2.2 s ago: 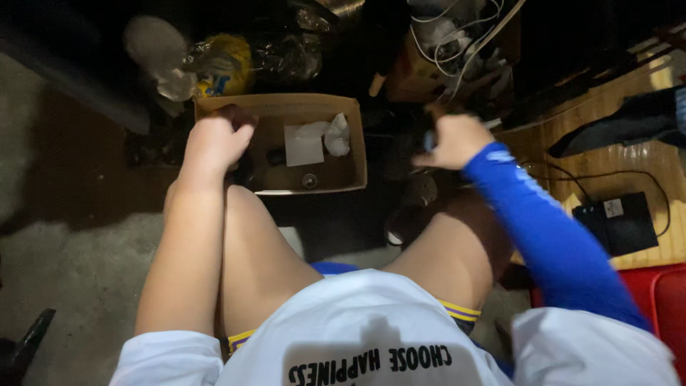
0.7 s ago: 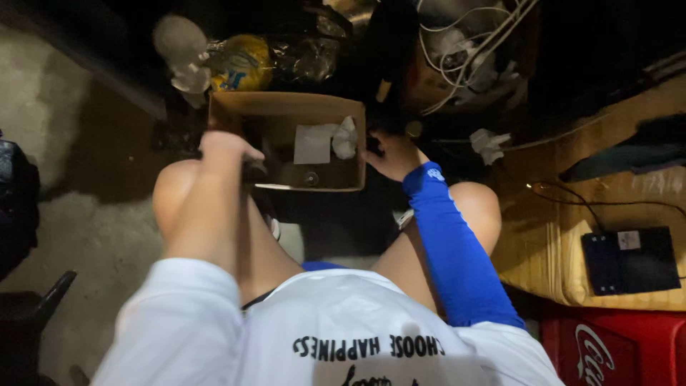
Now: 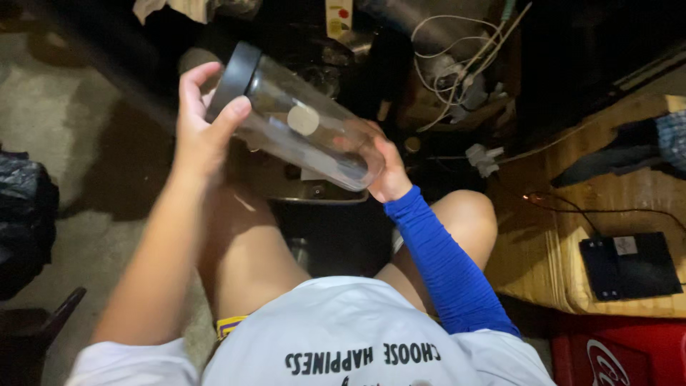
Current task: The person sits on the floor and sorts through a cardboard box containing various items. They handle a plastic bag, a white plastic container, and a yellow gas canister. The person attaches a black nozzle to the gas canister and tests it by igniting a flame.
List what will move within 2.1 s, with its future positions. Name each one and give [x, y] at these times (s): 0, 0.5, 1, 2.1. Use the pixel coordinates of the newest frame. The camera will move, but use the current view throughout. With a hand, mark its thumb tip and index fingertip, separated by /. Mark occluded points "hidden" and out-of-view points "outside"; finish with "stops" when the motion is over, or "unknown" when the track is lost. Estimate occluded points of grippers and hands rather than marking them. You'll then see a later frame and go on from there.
clear jar with black and gold lid: [295, 118] [75, 99] [182, 141] [196, 127]
left hand: [247, 110]/[221, 70] [122, 128]/[46, 102] [213, 151]/[161, 138] [191, 152]/[187, 148]
right hand: [380, 136]/[350, 118] [329, 123]/[341, 86] [349, 180]/[354, 167] [320, 187]/[334, 178]

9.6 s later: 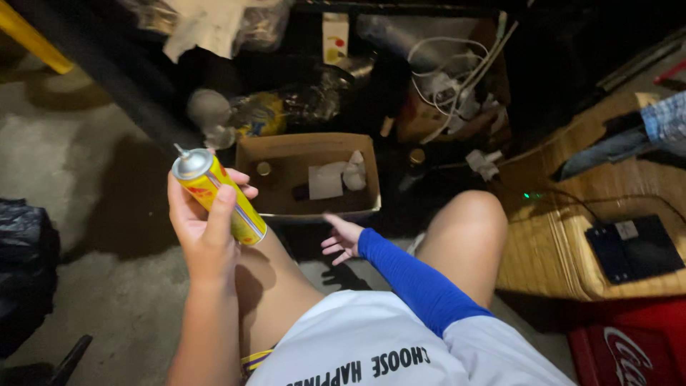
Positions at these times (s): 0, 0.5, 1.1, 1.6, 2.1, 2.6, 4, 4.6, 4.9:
yellow gas canister: [220, 198] [342, 158] hidden hidden hidden [364, 174] [341, 126] [349, 128] [349, 128]
black butane torch: hidden hidden hidden outside outside [537, 104] [369, 90] stops
left hand: [229, 186]/[206, 155] [367, 169]/[357, 135] outside outside outside [354, 128]/[405, 155] [312, 75]/[364, 56] [319, 85]/[365, 68] [319, 85]/[365, 67]
right hand: [325, 214]/[329, 232] outside outside outside outside outside [382, 114]/[388, 95] [371, 128]/[378, 97] [371, 128]/[372, 103]

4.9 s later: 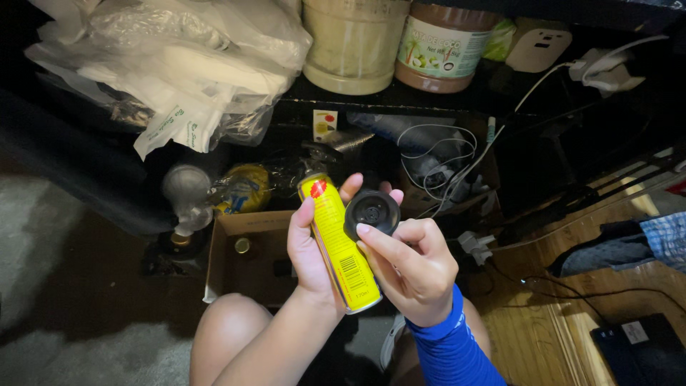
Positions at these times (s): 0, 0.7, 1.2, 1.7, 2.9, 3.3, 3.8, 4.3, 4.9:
yellow gas canister: [340, 244] [351, 244] [354, 243] [351, 239] [344, 234] [338, 237] [345, 245] [338, 232] [350, 236]
black butane torch: [368, 209] [374, 206] [363, 201] [363, 200] [357, 194] [355, 191] [340, 186] [350, 190] [336, 182]
left hand: [308, 197]/[358, 181] [323, 206]/[369, 183] [347, 226]/[366, 188] [342, 216]/[366, 185] [330, 203]/[361, 180] [320, 222]/[359, 196] [344, 251]/[376, 218] [329, 210]/[361, 192] [366, 240]/[375, 206]
right hand: [364, 245]/[367, 226] [397, 228]/[406, 211] [399, 224]/[408, 213] [399, 219]/[405, 209] [392, 217]/[397, 209] [383, 223]/[385, 225] [395, 225]/[394, 224] [383, 221]/[393, 210] [389, 207]/[379, 206]

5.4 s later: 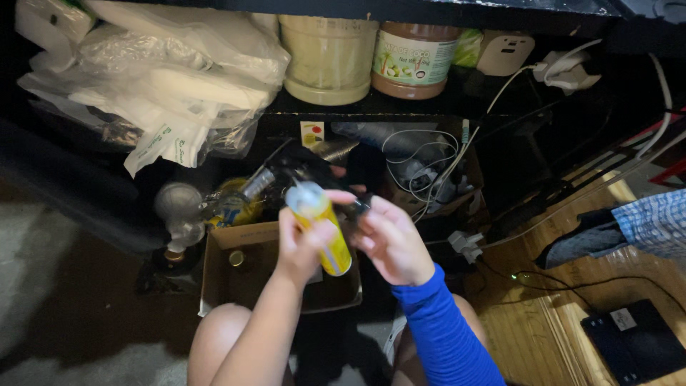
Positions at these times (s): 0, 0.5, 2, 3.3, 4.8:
yellow gas canister: [320, 229] [321, 228] [336, 263] [337, 271] [322, 369]
black butane torch: [313, 177] [344, 203] [357, 213] [372, 209] [344, 263]
left hand: [331, 228]/[347, 199] [299, 189]/[336, 187] [357, 255]/[366, 253] [346, 226]/[358, 266] [324, 316]/[349, 337]
right hand: [364, 210]/[360, 213] [360, 212]/[372, 196] [360, 219]/[348, 226] [386, 183]/[378, 199] [339, 254]/[341, 268]

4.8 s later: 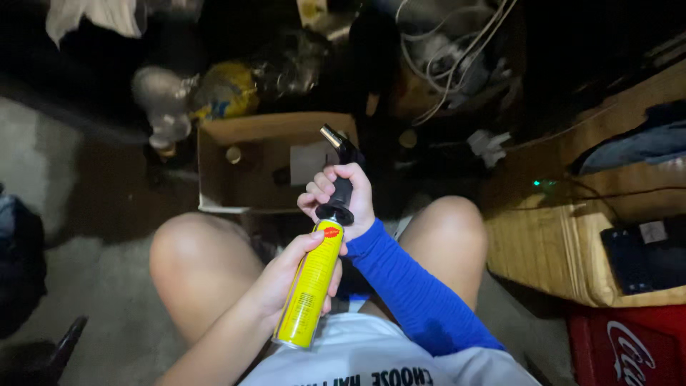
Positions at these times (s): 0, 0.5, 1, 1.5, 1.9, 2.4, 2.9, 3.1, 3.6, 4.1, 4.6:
yellow gas canister: [310, 284] [300, 302] [292, 292] [294, 293] [293, 296] [295, 293] [296, 292] [296, 291] [297, 290] [298, 287] [291, 283]
black butane torch: [343, 177] [320, 191] [316, 191] [318, 191] [320, 193] [321, 193] [324, 192] [326, 192] [326, 191] [328, 191] [323, 198]
left hand: [315, 233]/[342, 255] [301, 248]/[329, 265] [294, 237]/[323, 259] [294, 236]/[325, 258] [295, 237]/[325, 260] [297, 236]/[327, 261] [297, 235]/[328, 259] [299, 235]/[328, 259] [299, 233]/[330, 258] [301, 230]/[331, 255] [295, 230]/[323, 256]
right hand: [338, 167]/[339, 183] [314, 181]/[315, 196] [310, 183]/[312, 195] [313, 183]/[315, 197] [314, 184]/[316, 199] [316, 185]/[318, 198] [319, 183]/[319, 198] [320, 183]/[321, 199] [320, 183]/[321, 198] [321, 182]/[323, 198] [318, 187]/[317, 202]

